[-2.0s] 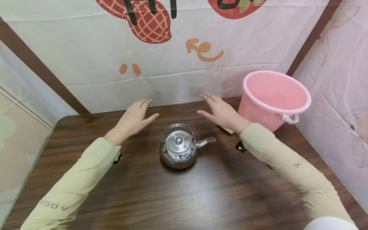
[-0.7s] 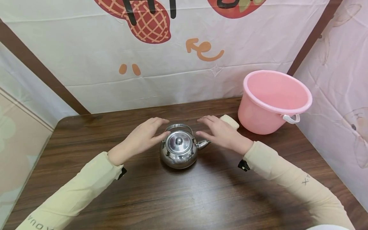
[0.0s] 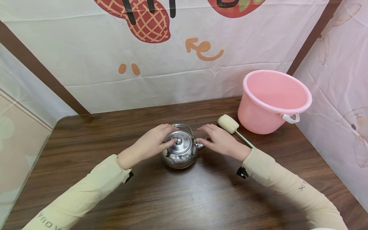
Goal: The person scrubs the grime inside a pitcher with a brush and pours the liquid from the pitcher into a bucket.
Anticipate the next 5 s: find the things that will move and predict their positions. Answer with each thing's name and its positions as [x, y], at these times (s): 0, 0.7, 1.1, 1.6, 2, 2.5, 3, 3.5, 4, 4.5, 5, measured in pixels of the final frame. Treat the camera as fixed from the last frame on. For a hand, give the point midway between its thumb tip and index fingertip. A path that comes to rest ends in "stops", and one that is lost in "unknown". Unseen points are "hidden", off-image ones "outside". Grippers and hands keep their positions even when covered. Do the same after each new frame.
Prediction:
round steel kettle lid: [179, 142] [179, 142] [179, 142] [180, 142] [180, 142] [180, 142] [178, 135] [174, 129] [166, 123] [158, 122] [148, 122]
left hand: [170, 135] [173, 139] [174, 140] [175, 141] [174, 141] [175, 140] [173, 134] [167, 127] [159, 121] [151, 120] [141, 120]
right hand: [190, 135] [190, 140] [190, 143] stops

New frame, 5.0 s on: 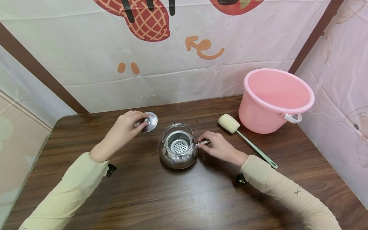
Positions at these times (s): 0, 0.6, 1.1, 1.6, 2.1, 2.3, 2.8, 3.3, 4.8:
round steel kettle lid: [148, 122] [140, 123] [138, 125] [137, 128] [139, 131] [139, 133] [141, 136] stops
left hand: [141, 120] [132, 121] [131, 123] [130, 125] [132, 129] [133, 131] [135, 134] [136, 134] [155, 130]

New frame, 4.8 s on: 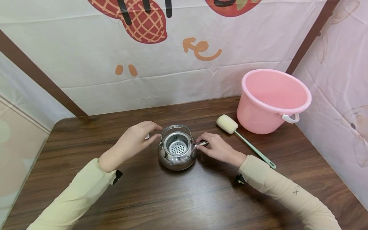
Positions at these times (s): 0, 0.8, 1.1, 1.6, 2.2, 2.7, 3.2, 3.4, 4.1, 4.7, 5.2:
left hand: [153, 132] [167, 144] [169, 149] [170, 155] [171, 157] [170, 158] [169, 157] [170, 156] [168, 154] [170, 152] [169, 149]

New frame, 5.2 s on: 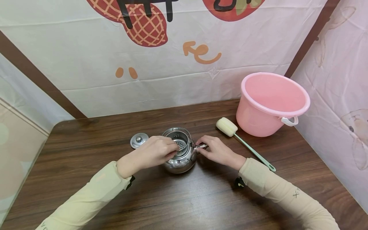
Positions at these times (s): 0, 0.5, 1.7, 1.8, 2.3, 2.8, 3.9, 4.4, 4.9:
perforated steel strainer basket: [177, 142] [176, 138] [158, 126] [157, 126] [146, 127] [137, 127] [121, 131] [117, 134] [116, 138]
left hand: [169, 151] [169, 147] [150, 136] [148, 136] [139, 136] [131, 135] [115, 138] [112, 140] [110, 143]

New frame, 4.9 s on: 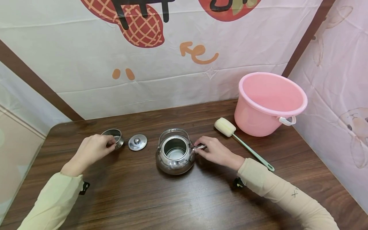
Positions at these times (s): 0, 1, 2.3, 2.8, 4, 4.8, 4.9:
left hand: [108, 145] [108, 148] [121, 140] [133, 140] [154, 151] [160, 150] [160, 150]

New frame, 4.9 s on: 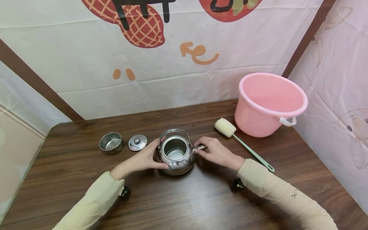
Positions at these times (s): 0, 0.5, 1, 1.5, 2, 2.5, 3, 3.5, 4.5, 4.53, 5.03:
sponge brush with green handle: [239, 139] [239, 139] [239, 139] [239, 139] [239, 139] [239, 139] [238, 140] [239, 139] [240, 136] [240, 136] [238, 132]
right hand: [187, 149] [193, 146] [203, 142] [215, 143] [226, 142] [234, 142] [238, 145] [238, 147] [242, 143] [242, 143] [241, 138]

